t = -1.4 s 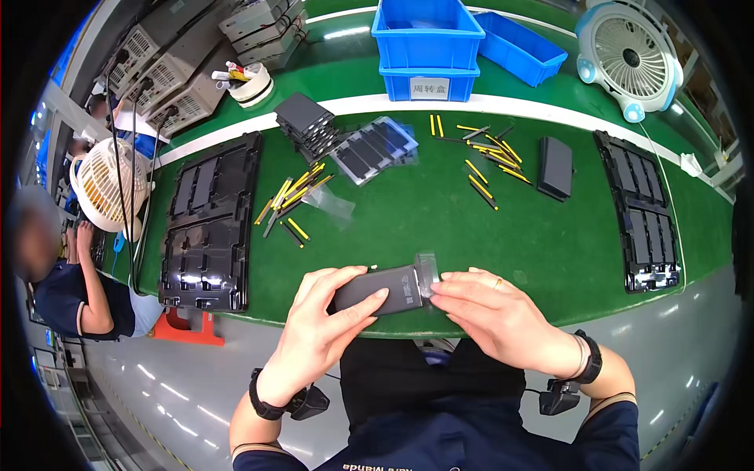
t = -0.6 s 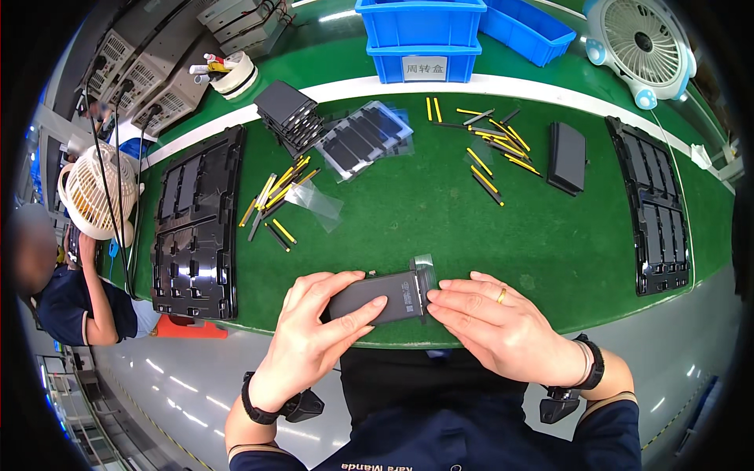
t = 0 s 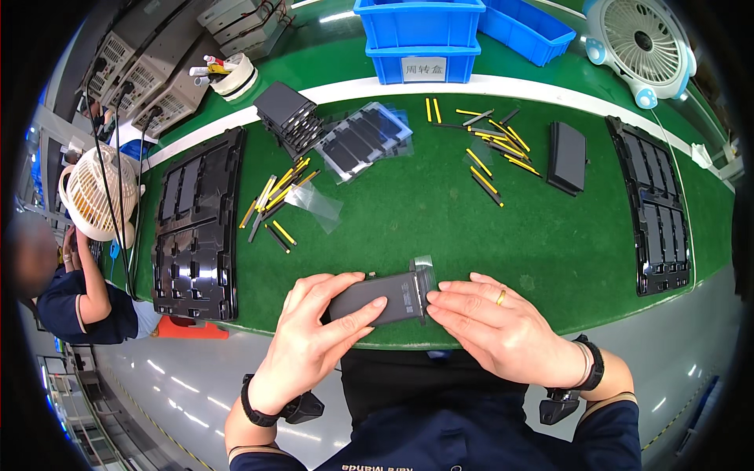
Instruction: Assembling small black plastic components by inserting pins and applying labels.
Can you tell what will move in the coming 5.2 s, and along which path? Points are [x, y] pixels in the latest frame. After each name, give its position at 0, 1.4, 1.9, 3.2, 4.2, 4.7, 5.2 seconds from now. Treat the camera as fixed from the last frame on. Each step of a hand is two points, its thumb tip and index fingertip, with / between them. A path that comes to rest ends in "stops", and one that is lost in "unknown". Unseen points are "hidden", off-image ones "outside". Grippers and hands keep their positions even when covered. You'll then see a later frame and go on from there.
black rectangular battery: [377, 299] [383, 278] [406, 316] [420, 311] [421, 312] [420, 340] [402, 315]
clear label backing strip: [423, 281] [427, 243] [403, 281] [414, 264] [437, 282] [469, 326] [490, 290]
left hand: [364, 333]/[386, 303] [369, 323]/[381, 286] [401, 318]/[402, 279] [403, 311]/[383, 262] [415, 315]/[407, 289] [409, 335]/[412, 296] [393, 308]/[391, 268]
right hand: [458, 333]/[438, 310] [446, 314]/[439, 248] [427, 310]/[421, 281] [446, 296]/[451, 262] [422, 320]/[434, 311] [476, 285]/[458, 275] [468, 296]/[450, 249]

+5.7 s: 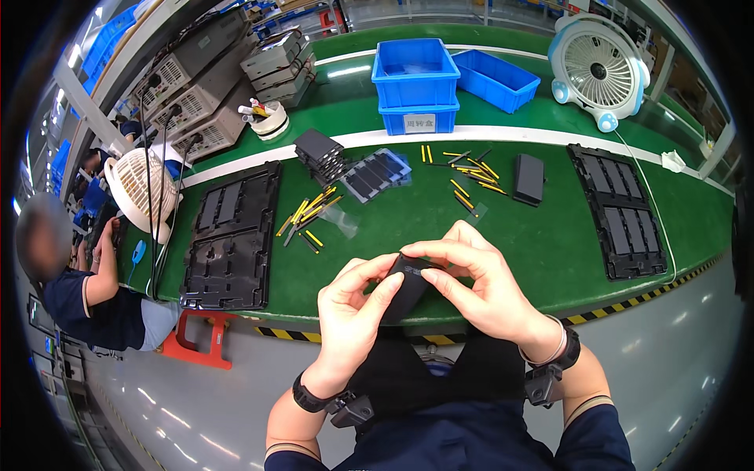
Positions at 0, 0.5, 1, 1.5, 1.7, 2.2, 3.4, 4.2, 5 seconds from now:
black rectangular battery: [403, 290] [406, 288] [406, 305] [393, 291] [392, 290] [395, 297] [410, 302] [423, 253] [416, 258]
left hand: [398, 283]/[396, 256] [397, 282]/[396, 255] [399, 284]/[398, 258] [390, 277]/[384, 245] [385, 274]/[380, 243] [382, 272]/[390, 250] [407, 296]/[402, 258] [425, 285]/[420, 258] [411, 253]/[407, 232]
right hand: [430, 278]/[410, 253] [446, 258]/[435, 265] [402, 259]/[418, 274] [421, 268]/[407, 262] [435, 273]/[413, 255] [427, 281]/[414, 256] [435, 288]/[425, 266] [428, 271]/[413, 244] [416, 226]/[413, 226]

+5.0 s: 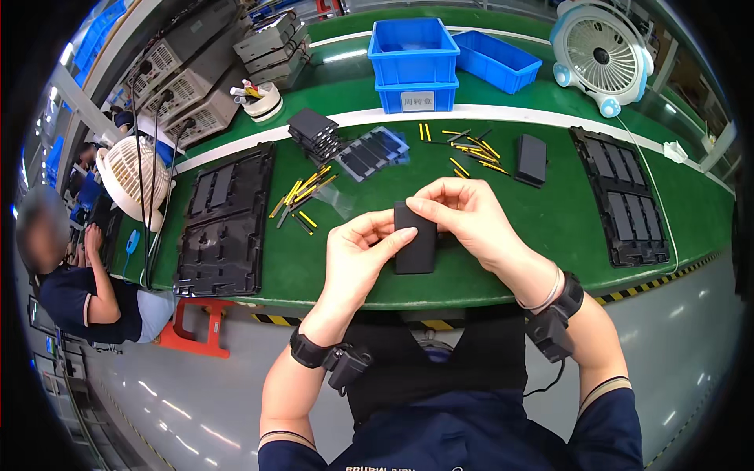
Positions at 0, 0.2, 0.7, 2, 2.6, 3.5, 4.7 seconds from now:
black rectangular battery: [416, 239] [415, 238] [410, 239] [408, 238] [419, 232] [393, 222] [240, 185]
left hand: [410, 234]/[406, 212] [411, 234]/[409, 215] [402, 233]/[394, 206] [402, 227]/[397, 203] [413, 236]/[410, 210] [388, 220]/[389, 203] [245, 198]/[239, 188]
right hand: [415, 204]/[413, 205] [415, 202]/[415, 206] [413, 220]/[411, 201] [410, 210]/[407, 207] [432, 176]/[420, 203] [436, 217]/[422, 203] [428, 237]/[417, 222]

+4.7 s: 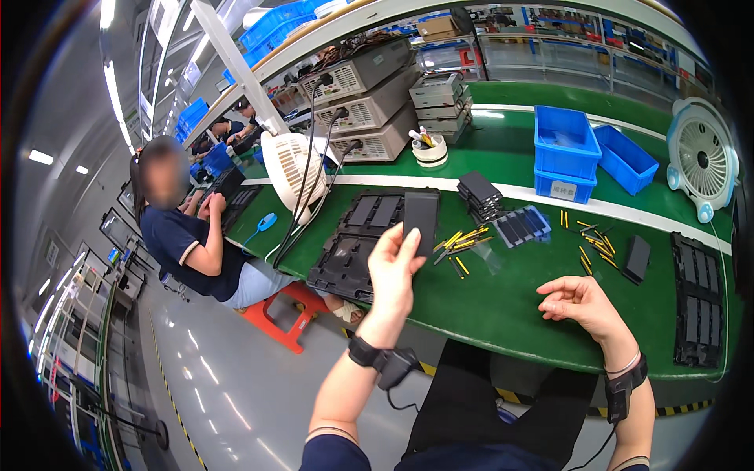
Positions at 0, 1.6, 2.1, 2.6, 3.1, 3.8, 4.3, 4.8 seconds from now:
black rectangular battery: [421, 221] [408, 211] stops
small stack of black batteries: [635, 259] [635, 259] [638, 255] [599, 269] [543, 260] [554, 261] stops
tall stack of black batteries: [479, 195] [479, 195] [479, 195] [479, 195] [479, 195] [469, 210] [467, 212] [463, 208]
right hand: [548, 305]/[542, 292] [630, 257]/[658, 254] [636, 279]/[654, 259] [608, 289]/[634, 281] [556, 288]/[563, 269] [554, 297]/[569, 288] stops

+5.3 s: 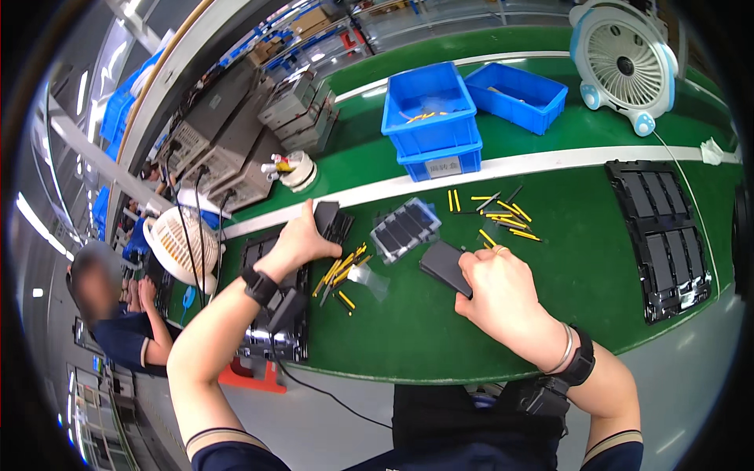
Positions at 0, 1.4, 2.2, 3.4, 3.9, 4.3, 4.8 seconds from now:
small stack of black batteries: [448, 267] [322, 212] [315, 222] stops
tall stack of black batteries: [331, 224] [320, 244] stops
black rectangular battery: hidden hidden [431, 307] [428, 314] [425, 315] [426, 292] [433, 307]
left hand: [336, 252]/[306, 198] [314, 405]/[306, 382] [435, 302]/[429, 279] [428, 293]/[426, 289] [427, 292]/[423, 290] [426, 293]/[417, 266] [433, 309]/[427, 270]
right hand: [472, 296]/[475, 277] [329, 229]/[343, 211] [442, 291]/[440, 277] [436, 301]/[435, 292] [433, 299]/[434, 291] [441, 282]/[441, 269] [457, 290]/[449, 281]

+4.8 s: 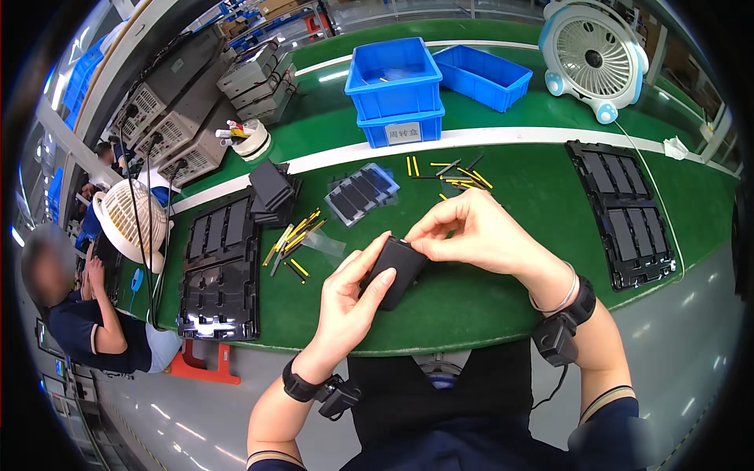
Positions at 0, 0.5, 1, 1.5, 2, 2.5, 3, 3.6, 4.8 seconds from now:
black rectangular battery: [395, 271] [397, 286] [398, 292] [393, 294] [391, 298] [374, 300] stops
bunch of clear film scraps: [325, 245] [325, 245] [325, 245] [325, 245] [325, 245] [325, 245] [325, 245] [325, 241] [439, 205]
left hand: [393, 274]/[385, 234] [401, 292]/[403, 253] [391, 277]/[394, 261] [380, 281]/[384, 264] [388, 293]/[388, 254] [357, 288]/[324, 247] [301, 275]/[305, 263] [318, 251]/[329, 234] [442, 200]/[422, 159]
right hand: [420, 250]/[411, 243] [429, 275]/[424, 266] [424, 279]/[421, 269] [414, 281]/[411, 270] [410, 267]/[405, 262] [455, 235]/[458, 226] [458, 230]/[449, 213] [471, 233]/[458, 215] [470, 209]/[477, 196]

